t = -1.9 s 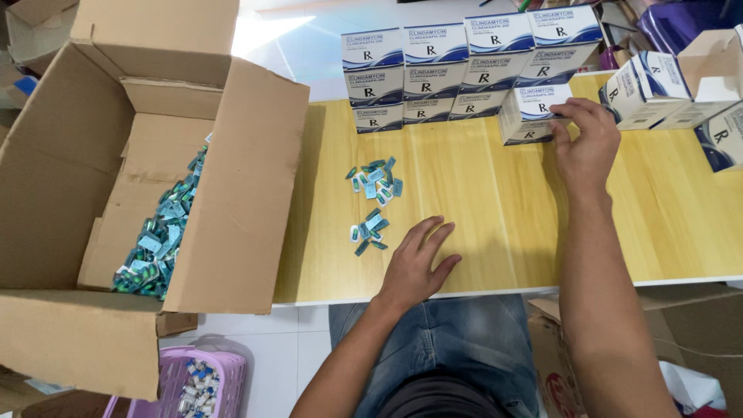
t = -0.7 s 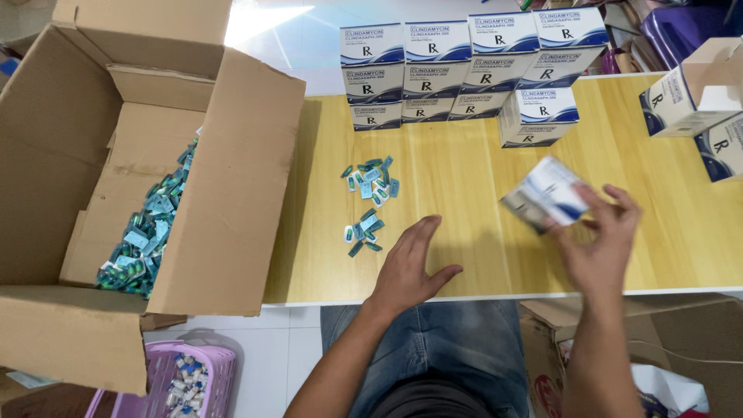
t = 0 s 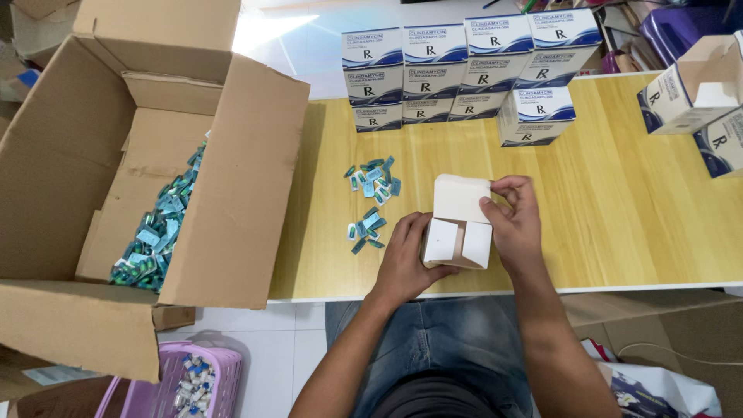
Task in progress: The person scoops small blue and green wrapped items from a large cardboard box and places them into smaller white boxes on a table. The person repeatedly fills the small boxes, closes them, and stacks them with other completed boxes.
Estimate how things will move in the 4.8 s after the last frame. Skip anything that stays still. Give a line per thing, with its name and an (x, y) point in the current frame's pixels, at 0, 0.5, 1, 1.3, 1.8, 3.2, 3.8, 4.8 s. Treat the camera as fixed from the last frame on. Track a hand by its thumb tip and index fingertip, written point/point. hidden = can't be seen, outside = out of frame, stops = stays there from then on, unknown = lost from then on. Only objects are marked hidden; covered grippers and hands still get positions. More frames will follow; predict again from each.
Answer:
white and blue Rx medicine box: (459, 238) (460, 218) (456, 208) (448, 220) (440, 223) (439, 215) (447, 211) (458, 198)
left hand: (457, 272)/(432, 214) (462, 274)/(410, 198) (459, 273)/(414, 202) (456, 262)/(420, 210) (444, 250)/(437, 215) (440, 241)/(404, 186) (441, 226)/(414, 179) (399, 261)/(355, 207)
right hand: (487, 200)/(493, 189) (516, 206)/(519, 180) (456, 224)/(491, 181) (449, 247)/(456, 215) (446, 252)/(458, 220) (446, 239)/(464, 202) (448, 223)/(468, 179) (472, 235)/(514, 182)

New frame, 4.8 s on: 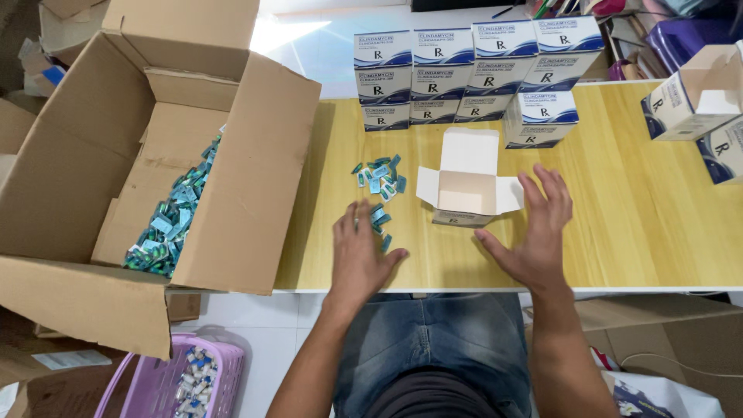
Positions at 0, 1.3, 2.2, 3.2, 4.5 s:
left hand: (404, 255)/(362, 201) (401, 264)/(400, 230) (391, 259)/(377, 241) (381, 266)/(377, 246) (365, 249)/(363, 227)
right hand: (477, 231)/(520, 179) (422, 249)/(422, 238) (393, 250)/(382, 232) (396, 262)/(388, 239) (474, 192)/(477, 188)

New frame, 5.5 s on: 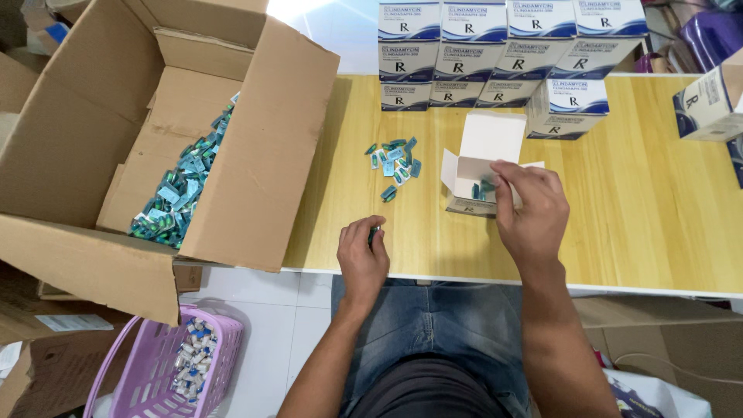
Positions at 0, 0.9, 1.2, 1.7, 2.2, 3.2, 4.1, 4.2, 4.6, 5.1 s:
white and blue Rx medicine box: (481, 185) (486, 188) (468, 202) (472, 200) (482, 175) stops
green capsule blister with white backing: (374, 232) (386, 237) (386, 238) (385, 239) (382, 241) (422, 144) hidden hidden hidden hidden
left hand: (377, 232)/(379, 219) (393, 237)/(393, 227) (393, 238)/(395, 228) (393, 238)/(394, 229) (392, 238)/(392, 229) (438, 145)/(428, 134) (486, 156)/(476, 146) (451, 158)/(442, 151) (400, 203)/(387, 183) (392, 204)/(391, 198)
right hand: (498, 177)/(495, 164) (478, 214)/(486, 201) (466, 230)/(469, 218) (462, 228)/(465, 215) (478, 207)/(483, 190) (406, 243)/(404, 228) (504, 211)/(509, 207) (502, 223)/(509, 215) (508, 221)/(511, 210) (472, 217)/(471, 210)

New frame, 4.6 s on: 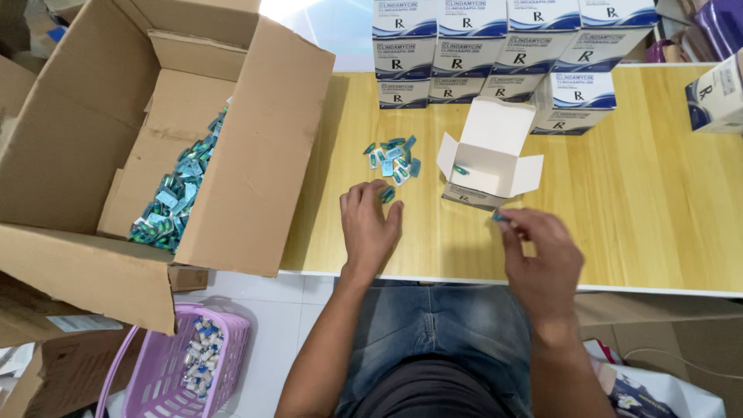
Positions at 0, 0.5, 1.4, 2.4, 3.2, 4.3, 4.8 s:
blue-green capsule blister: (387, 194) (392, 196) (474, 166) hidden hidden hidden hidden
left hand: (396, 204)/(382, 184) (388, 205)/(387, 199) (480, 171)/(476, 156) (410, 181)/(405, 177) (433, 143)/(432, 133) (409, 147)/(403, 135) (462, 160)/(458, 145)
right hand: (504, 223)/(506, 211) (467, 219)/(466, 212) (437, 249)/(443, 244) (437, 242)/(435, 234) stops

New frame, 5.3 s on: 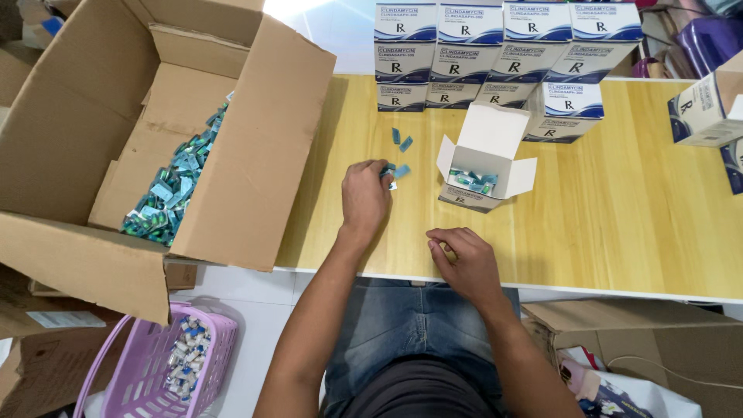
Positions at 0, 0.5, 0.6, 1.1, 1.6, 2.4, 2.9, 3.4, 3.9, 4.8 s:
left hand: (387, 179)/(384, 164) (393, 162)/(382, 148) (409, 147)/(397, 130) (447, 134)/(440, 113) (400, 158)/(404, 157) (426, 174)/(422, 163) (434, 168)/(435, 151) (410, 188)/(406, 172) (405, 183)/(404, 179) (449, 159)/(443, 147)

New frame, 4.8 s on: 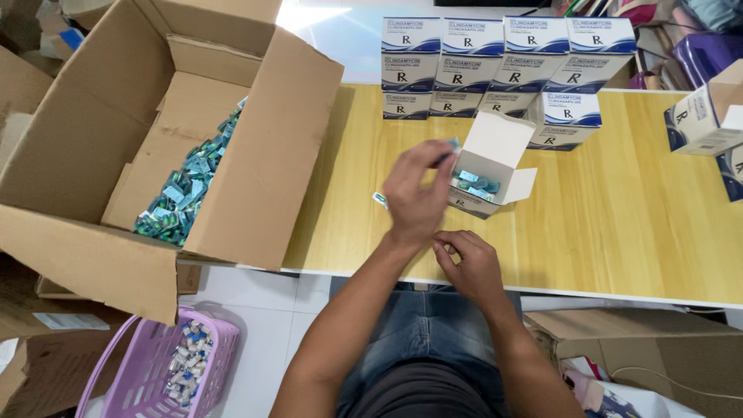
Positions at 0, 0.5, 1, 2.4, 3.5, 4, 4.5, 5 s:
white and blue Rx medicine box: (478, 185) (478, 185) (478, 185) (478, 185) (478, 185) (478, 185) (478, 185) (463, 173)
green capsule blister with white backing: hidden (416, 192) (416, 192) (416, 192) (431, 205) (482, 181) hidden hidden
green capsule blister with white backing: (380, 199) hidden hidden (435, 247) hidden hidden hidden hidden
left hand: (452, 159)/(446, 148) (427, 165)/(410, 144) (411, 197)/(410, 189) (386, 244)/(389, 231) (434, 208)/(433, 191) (470, 205)/(468, 192) (441, 185)/(436, 168) (453, 196)/(431, 160)
right hand: (436, 245)/(438, 236) (438, 244)/(437, 236) (437, 243)/(436, 235) (434, 251)/(436, 244) (445, 253)/(445, 244) (439, 260)/(447, 249) (452, 244)/(473, 222) (465, 197)/(493, 179)

